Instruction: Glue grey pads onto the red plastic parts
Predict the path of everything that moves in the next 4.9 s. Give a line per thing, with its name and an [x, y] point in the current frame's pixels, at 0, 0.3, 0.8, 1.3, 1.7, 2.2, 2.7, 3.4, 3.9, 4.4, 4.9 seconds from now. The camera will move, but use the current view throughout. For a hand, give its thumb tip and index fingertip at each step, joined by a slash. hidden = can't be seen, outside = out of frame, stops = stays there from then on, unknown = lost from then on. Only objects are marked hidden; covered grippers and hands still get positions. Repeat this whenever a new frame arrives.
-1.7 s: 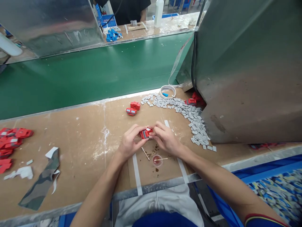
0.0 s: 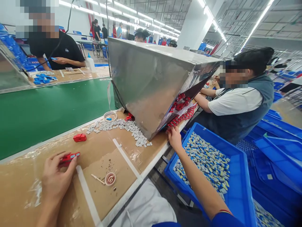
red plastic part with grey pads: [70, 158] [71, 164] [77, 163] [83, 164] [86, 164] [87, 163] [89, 162] [88, 163] [88, 164] [86, 162] [84, 160]
thin wooden glue stick: [111, 179] [111, 179] [111, 179] [113, 177] [111, 176] [106, 157] [97, 154] [106, 158] [112, 180] stops
small grey pad: hidden hidden hidden hidden hidden hidden hidden hidden hidden [101, 134] [103, 143]
left hand: [77, 157]/[72, 154] [72, 156]/[71, 156] [87, 162]/[84, 150] [93, 163]/[91, 160] [96, 165]/[93, 159] [97, 163]/[94, 161] [97, 162]/[93, 165] [98, 162]/[94, 164] [97, 163]/[94, 164] [97, 162]/[96, 160] [93, 161]/[95, 152]
right hand: [168, 130]/[167, 130] [170, 132]/[169, 131] [154, 147]/[152, 147] [111, 177]/[110, 179] [109, 175]/[109, 176] [106, 152]/[108, 154] [95, 153]/[96, 154] [107, 156]/[106, 159] [110, 172]/[104, 169] [101, 135]/[100, 138] [103, 142]/[104, 145]

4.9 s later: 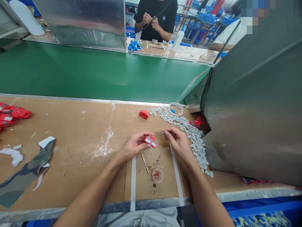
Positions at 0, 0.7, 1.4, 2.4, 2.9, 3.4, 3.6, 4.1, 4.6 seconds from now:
red plastic part with grey pads: [151, 141] [150, 143] [149, 144] [150, 149] [150, 146] [150, 150] [150, 151] [153, 141] [155, 141]
small grey pad: [164, 132] [156, 141] [153, 142] [152, 147] [153, 143] [153, 148] [153, 149] hidden hidden
left hand: [153, 146]/[154, 135] [152, 146]/[153, 137] [150, 147]/[152, 141] [146, 146]/[154, 145] [147, 145]/[154, 141] [146, 147]/[156, 145] [145, 147]/[155, 147] [151, 147]/[154, 141] [152, 143]/[151, 143]
right hand: [165, 132]/[163, 134] [156, 141]/[154, 139] [156, 144]/[154, 147] [154, 147]/[153, 150] [156, 143]/[153, 144] [155, 149]/[157, 152] [156, 150]/[156, 152] [154, 145]/[151, 136] [149, 145]/[153, 142]

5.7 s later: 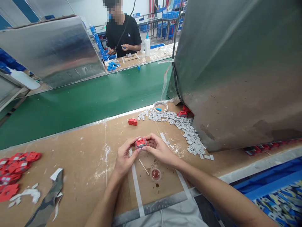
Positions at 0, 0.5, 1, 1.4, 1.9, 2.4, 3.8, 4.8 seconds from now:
red plastic part with grey pads: [141, 143] [138, 147] [138, 149] [137, 146] [137, 147] [141, 147] stops
thin wooden glue stick: [155, 173] [155, 173] [155, 173] [155, 173] [155, 173] [155, 173] [160, 168] [149, 142]
left hand: [139, 148]/[139, 138] [141, 150]/[142, 142] [140, 151]/[143, 143] [140, 149]/[142, 142] [140, 149]/[142, 142] [143, 152]/[145, 144] stops
right hand: [141, 148]/[142, 141] [143, 147]/[142, 148] [142, 149]/[142, 151] [141, 146]/[142, 149] [137, 149]/[143, 146] [171, 180]/[168, 170] [161, 167]/[161, 169] [149, 141]/[151, 141]

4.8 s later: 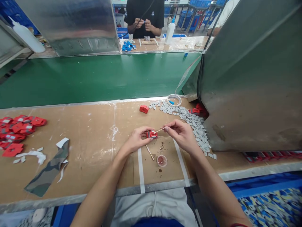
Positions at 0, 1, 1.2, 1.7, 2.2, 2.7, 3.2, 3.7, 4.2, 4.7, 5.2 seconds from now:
thin wooden glue stick: [159, 131] [157, 131] [158, 131] [160, 132] [160, 135] [165, 136] [165, 156] stops
right hand: [164, 128]/[164, 129] [161, 129]/[161, 132] [162, 130]/[162, 133] [165, 131]/[164, 133] [164, 133]/[164, 136] [174, 135]/[174, 139] [177, 160]/[174, 152] [253, 199]/[246, 194] unknown

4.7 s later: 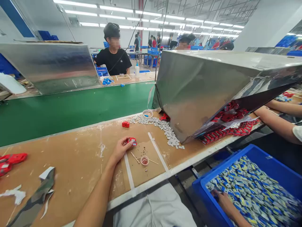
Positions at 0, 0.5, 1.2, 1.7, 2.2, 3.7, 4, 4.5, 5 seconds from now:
thin wooden glue stick: [151, 161] [151, 161] [152, 162] [155, 156] [150, 160] stops
blue, yellow and grey plastic piece: hidden hidden hidden [164, 156] [154, 155] [139, 129] [138, 131] [136, 132] [135, 135]
left hand: [134, 141]/[134, 139] [134, 141]/[134, 139] [133, 140]/[133, 138] [133, 140]/[134, 138] [133, 140]/[134, 138] [129, 136]/[131, 131] [127, 135]/[129, 132] [132, 137]/[131, 135] [132, 137]/[132, 136]

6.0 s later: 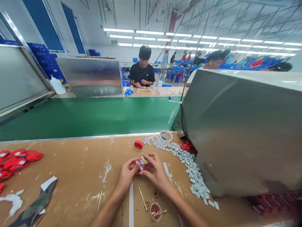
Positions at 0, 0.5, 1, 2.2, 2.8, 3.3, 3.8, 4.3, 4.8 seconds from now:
red plastic part with grey pads: [141, 165] [141, 166] [141, 168] outside hidden outside outside outside outside
blue, yellow and grey plastic piece: [144, 161] [142, 160] [141, 163] outside hidden outside outside outside outside
left hand: [141, 163]/[143, 160] [143, 169]/[142, 157] [142, 172]/[142, 163] outside unknown
right hand: [141, 170]/[141, 155] [144, 171]/[141, 157] [142, 172]/[141, 163] outside unknown

